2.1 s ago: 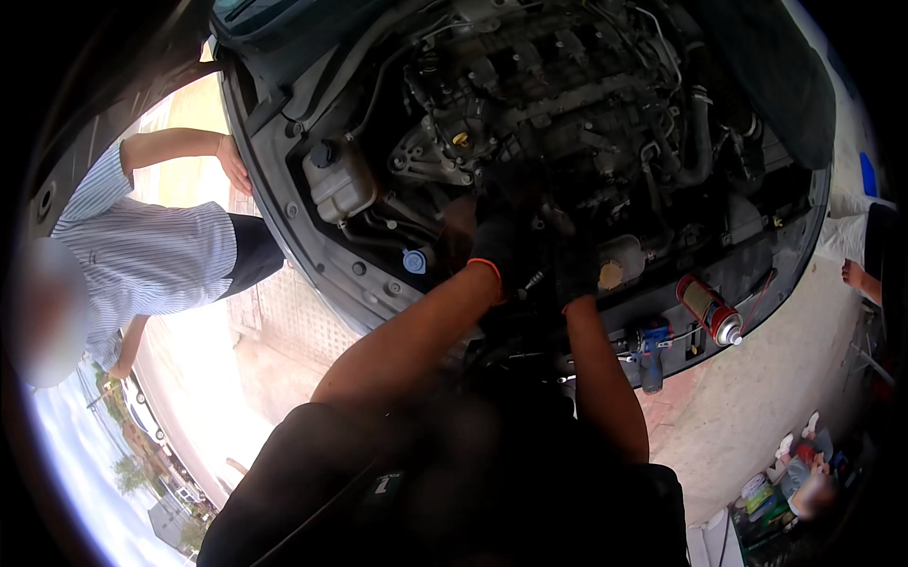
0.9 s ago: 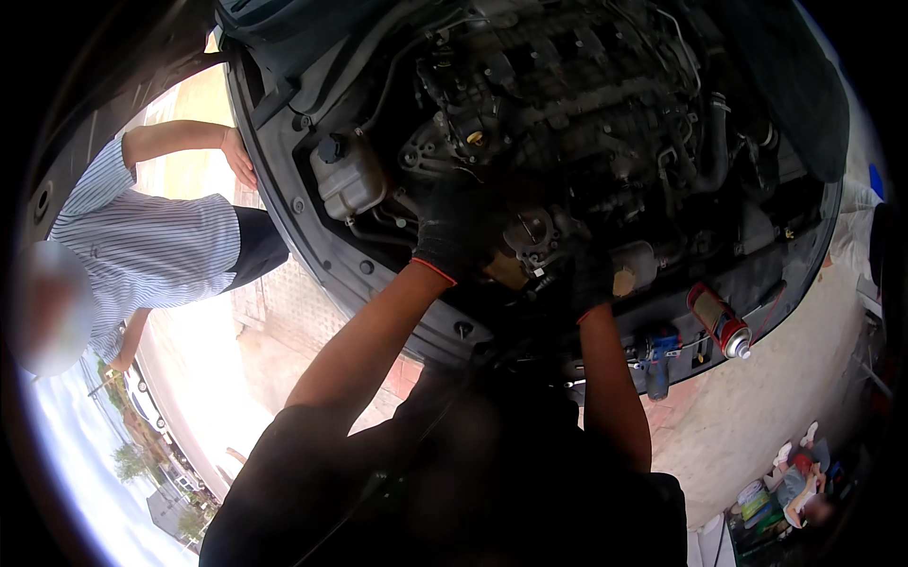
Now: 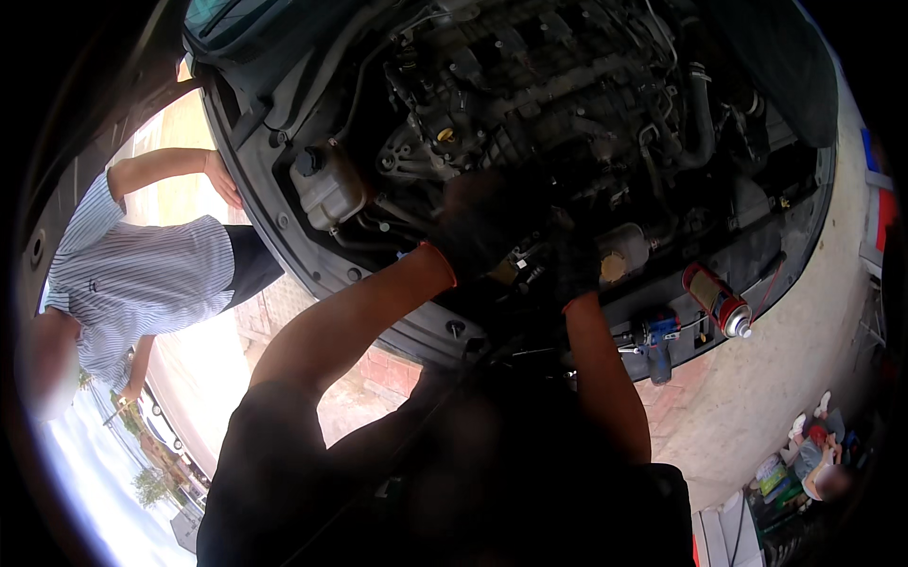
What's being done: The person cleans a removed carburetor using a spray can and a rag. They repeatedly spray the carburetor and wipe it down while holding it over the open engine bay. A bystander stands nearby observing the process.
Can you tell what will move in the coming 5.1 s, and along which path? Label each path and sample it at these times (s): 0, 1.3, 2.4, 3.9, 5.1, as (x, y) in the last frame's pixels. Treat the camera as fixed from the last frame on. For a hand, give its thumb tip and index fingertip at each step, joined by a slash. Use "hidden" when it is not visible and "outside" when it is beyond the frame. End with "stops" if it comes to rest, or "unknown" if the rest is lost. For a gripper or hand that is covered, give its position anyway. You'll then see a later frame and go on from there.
red aerosol spray can: (717, 299) (717, 299) (717, 299) (717, 299) (555, 348)
metal carburetor (throttle body): (536, 235) (521, 233) (537, 232) (518, 230) (523, 228)
dark brown rag: (485, 196) (484, 187) (483, 208) (470, 181) (480, 194)
left hand: (522, 222)/(535, 196) (492, 212)/(504, 188) (521, 272)/(526, 236) (447, 206)/(437, 198) (435, 326)/(431, 310)
right hand: (554, 226)/(549, 214) (543, 228)/(545, 214) (544, 224)/(548, 215) (550, 229)/(556, 219) (544, 312)/(563, 248)

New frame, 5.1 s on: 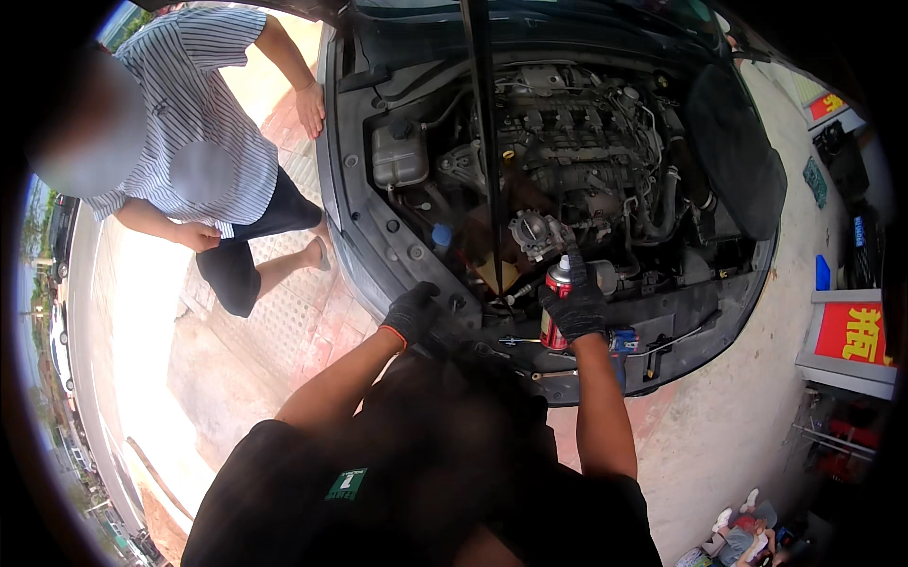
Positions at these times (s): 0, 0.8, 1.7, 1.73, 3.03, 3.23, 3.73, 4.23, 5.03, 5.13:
red aerosol spray can: (558, 305) (545, 295) (538, 299) (539, 298) (662, 311) stops
left hand: (433, 304)/(432, 291) (447, 285)/(449, 276) (445, 289)/(447, 280) (445, 289)/(448, 280) (434, 310)/(439, 303) (463, 286)/(467, 281) (512, 202)/(511, 190) (536, 250)/(541, 232) (532, 230)/(543, 220) (539, 227)/(547, 215)
right hand: (543, 293)/(569, 244) (541, 275)/(546, 231) (531, 280)/(537, 233) (531, 280)/(538, 232) (653, 315)/(693, 310) (676, 326)/(705, 328) (558, 286)/(563, 280) (543, 261)/(537, 261) (545, 247)/(539, 249) (545, 246)/(539, 246)

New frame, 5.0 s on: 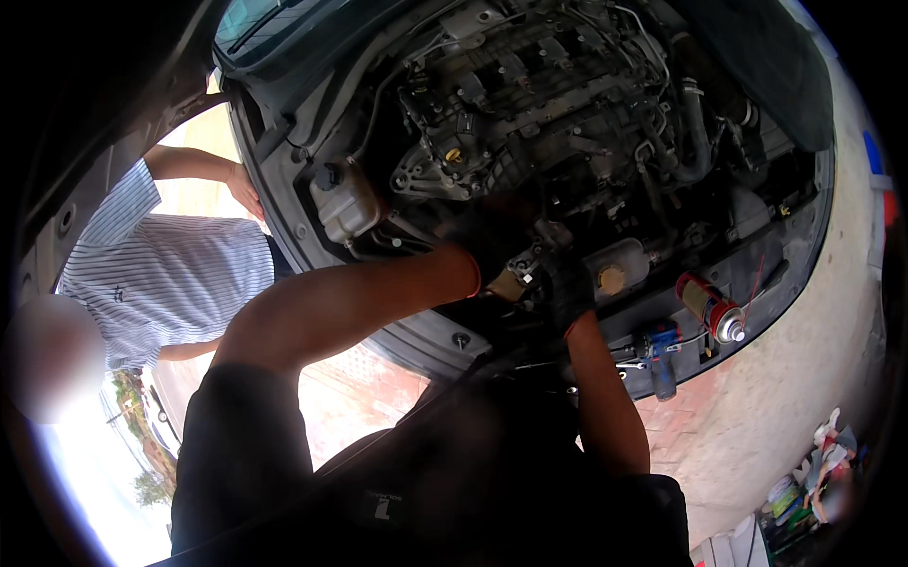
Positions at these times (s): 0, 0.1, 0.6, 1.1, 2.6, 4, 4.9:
left hand: (521, 234)/(531, 214) (525, 231)/(533, 209) (508, 263)/(524, 244) (516, 250)/(518, 230) (511, 275)/(510, 246) (514, 281)/(520, 261) (516, 286)/(518, 267)

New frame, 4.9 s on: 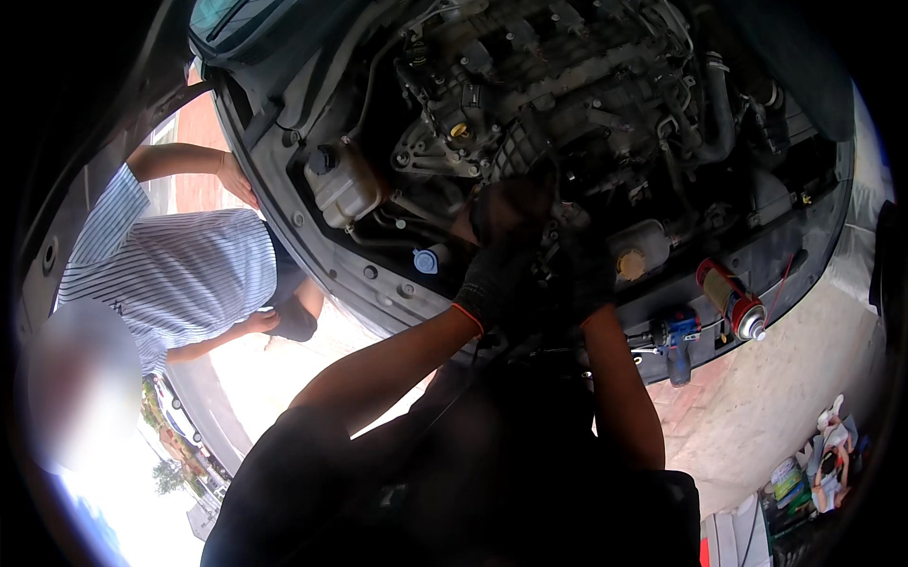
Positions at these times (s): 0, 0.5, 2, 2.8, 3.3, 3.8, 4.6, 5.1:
red aerosol spray can: (731, 298) (731, 298) (731, 298) (731, 298) (731, 298) (731, 298) (731, 298) (730, 278)
metal carburetor (throttle body): (553, 234) (549, 235) (547, 233) (536, 232) stops
dark brown rag: (506, 207) (502, 211) (497, 216) (491, 204) (485, 182) (503, 188) (491, 193) (491, 193)
left hand: (530, 269)/(531, 249) (510, 260)/(507, 249) (521, 272)/(521, 244) (515, 257)/(517, 229) (489, 227)/(491, 196) (505, 227)/(513, 212) (452, 233)/(449, 218) (463, 312)/(463, 291)
right hand: (564, 234)/(562, 220) (564, 234)/(561, 218) (563, 226)/(563, 211) (561, 234)/(559, 217) (560, 232)/(556, 207) (561, 232)/(555, 207) (596, 261)/(595, 251) (726, 284)/(770, 278)

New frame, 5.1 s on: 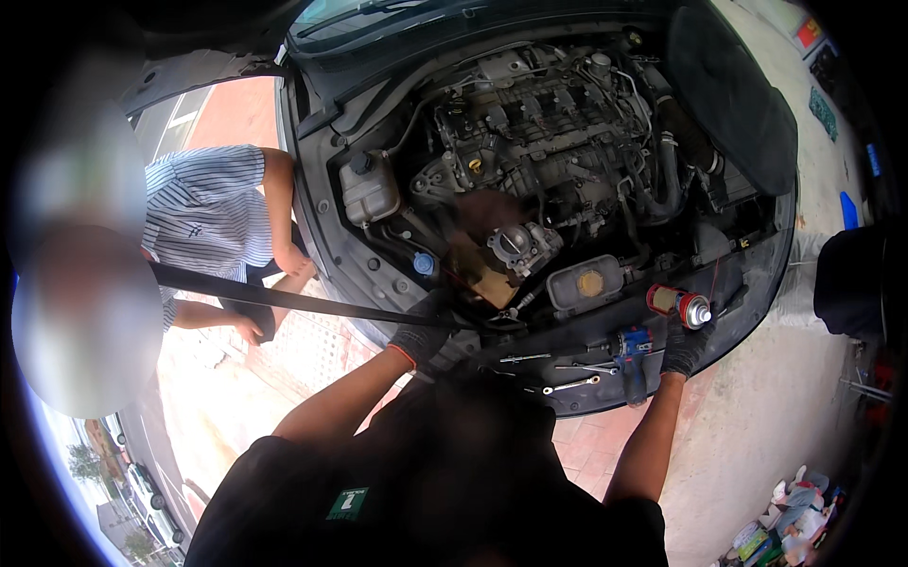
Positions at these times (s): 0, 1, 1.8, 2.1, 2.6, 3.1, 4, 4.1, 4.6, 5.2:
red aerosol spray can: (677, 305) (546, 309) (548, 310) (556, 314) (567, 307) (556, 308) (553, 305) (552, 305) (550, 300) (563, 308)
left hand: (445, 316)/(448, 298) (445, 302)/(442, 297) (447, 302)/(447, 298) (448, 302)/(448, 297) (446, 299)/(444, 297) (432, 304)/(430, 308) stops
right hand: (673, 310)/(713, 303) (530, 288)/(543, 242) (533, 295)/(534, 246) (541, 286)/(552, 244) (557, 280)/(566, 243) (545, 285)/(553, 245) (530, 287)/(537, 234) (530, 287)/(536, 234) (531, 282)/(538, 234) (540, 288)/(545, 235)

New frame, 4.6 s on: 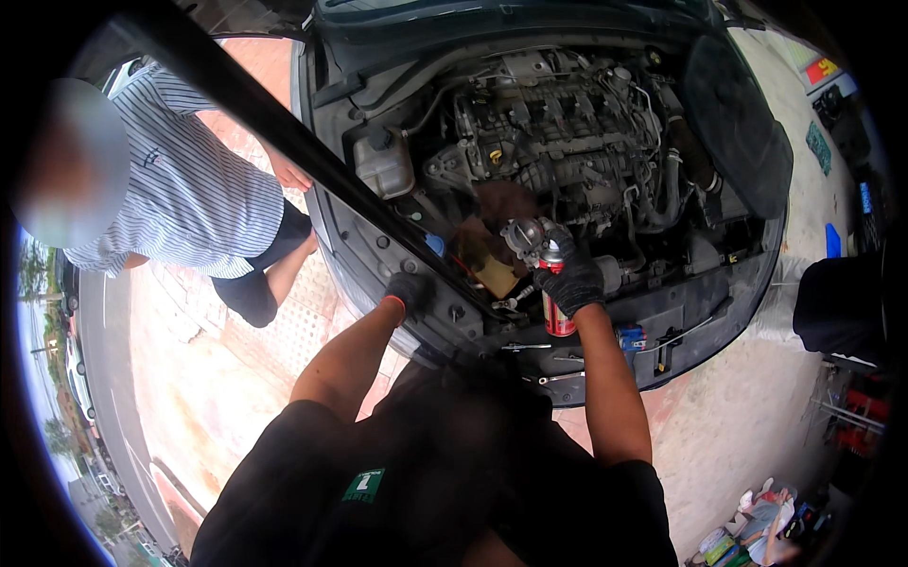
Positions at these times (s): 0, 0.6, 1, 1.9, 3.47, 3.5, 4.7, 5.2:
red aerosol spray can: (556, 292) (570, 300) (561, 307) (567, 312) (673, 327) (673, 327) (673, 303) (679, 309)
left hand: (432, 292)/(433, 299) (431, 296)/(428, 300) (434, 285)/(435, 293) (429, 295)/(428, 293) (441, 256)/(444, 259) (446, 244)/(447, 244) (456, 212)/(455, 195) (467, 203)/(461, 198)
right hand: (539, 273)/(550, 229) (549, 279)/(558, 229) (547, 283)/(557, 241) (555, 290)/(568, 249) (703, 380)/(713, 389) (700, 380)/(709, 388) (676, 308)/(704, 305) (710, 362)/(724, 370)

